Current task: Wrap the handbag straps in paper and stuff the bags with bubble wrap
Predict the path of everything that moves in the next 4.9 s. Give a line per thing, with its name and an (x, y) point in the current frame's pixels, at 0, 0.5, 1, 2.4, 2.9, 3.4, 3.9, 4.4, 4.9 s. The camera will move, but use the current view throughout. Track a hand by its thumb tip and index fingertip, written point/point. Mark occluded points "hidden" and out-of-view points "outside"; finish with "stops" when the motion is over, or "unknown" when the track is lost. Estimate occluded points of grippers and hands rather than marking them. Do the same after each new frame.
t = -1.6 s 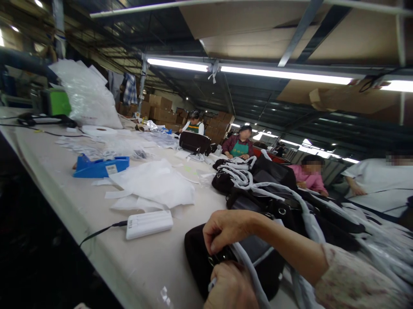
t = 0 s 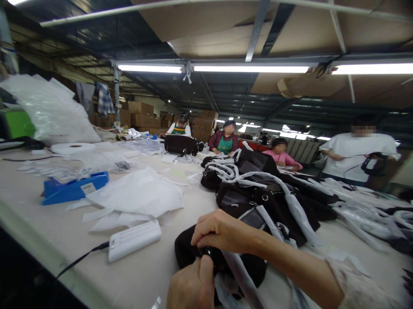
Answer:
black handbag with grey panel: (223, 256) (220, 253) (219, 256) (224, 244) (225, 238) (224, 236) stops
small white paper strip: hidden hidden hidden (203, 261) (200, 260) (198, 260) (193, 262) (193, 254) (185, 257)
left hand: (201, 266)/(211, 277) (204, 269)/(213, 261) (203, 273)/(213, 262) (201, 261)/(200, 265) (196, 257)/(204, 266) (192, 264)/(200, 260) unknown
right hand: (198, 246)/(187, 247) (190, 251)/(199, 252) (200, 250)/(197, 254) (207, 272)/(203, 280) (212, 263)/(203, 253) (205, 259)/(199, 253) (200, 252)/(196, 257) (199, 261)/(186, 238) (190, 259)/(192, 262)

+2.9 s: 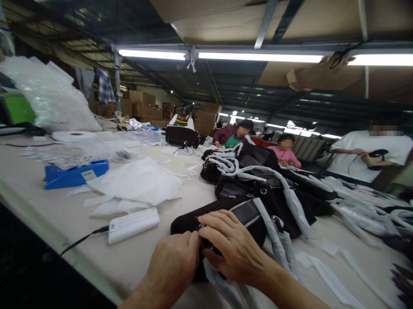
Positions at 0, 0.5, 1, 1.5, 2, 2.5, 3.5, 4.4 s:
small white paper strip: (195, 247) (193, 247) (188, 248) (188, 241) (181, 243) (174, 248) (188, 253) (179, 242)
right hand: (206, 249)/(198, 240) (200, 245)/(194, 240) (195, 239)/(191, 243) (194, 248)/(182, 226) (186, 245)/(188, 248) (195, 246)/(184, 225) (193, 243)/(187, 222) (214, 250)/(199, 237)

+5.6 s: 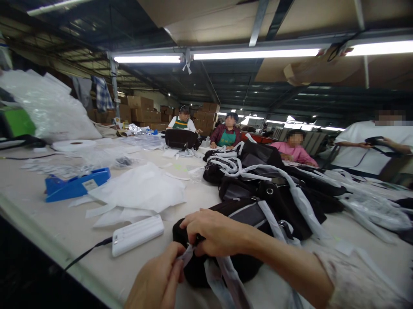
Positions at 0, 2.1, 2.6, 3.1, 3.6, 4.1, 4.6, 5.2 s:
black handbag with grey panel: (225, 236) hidden hidden (247, 173) (198, 134) stops
black handbag with wrapped handles: (265, 196) (265, 196) (265, 196) (265, 196) (265, 196) (260, 191) (240, 222) (241, 223)
right hand: (199, 258)/(193, 253) outside unknown

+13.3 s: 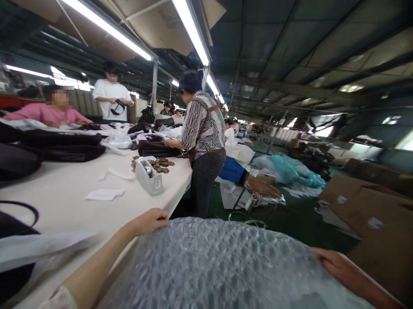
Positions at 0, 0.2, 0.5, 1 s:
bubble wrap sheet: (216, 266) (230, 268) (240, 270) (224, 256)
left hand: (170, 225)/(163, 229) (168, 219)/(165, 225) (204, 224)/(209, 213) (225, 227)/(213, 231)

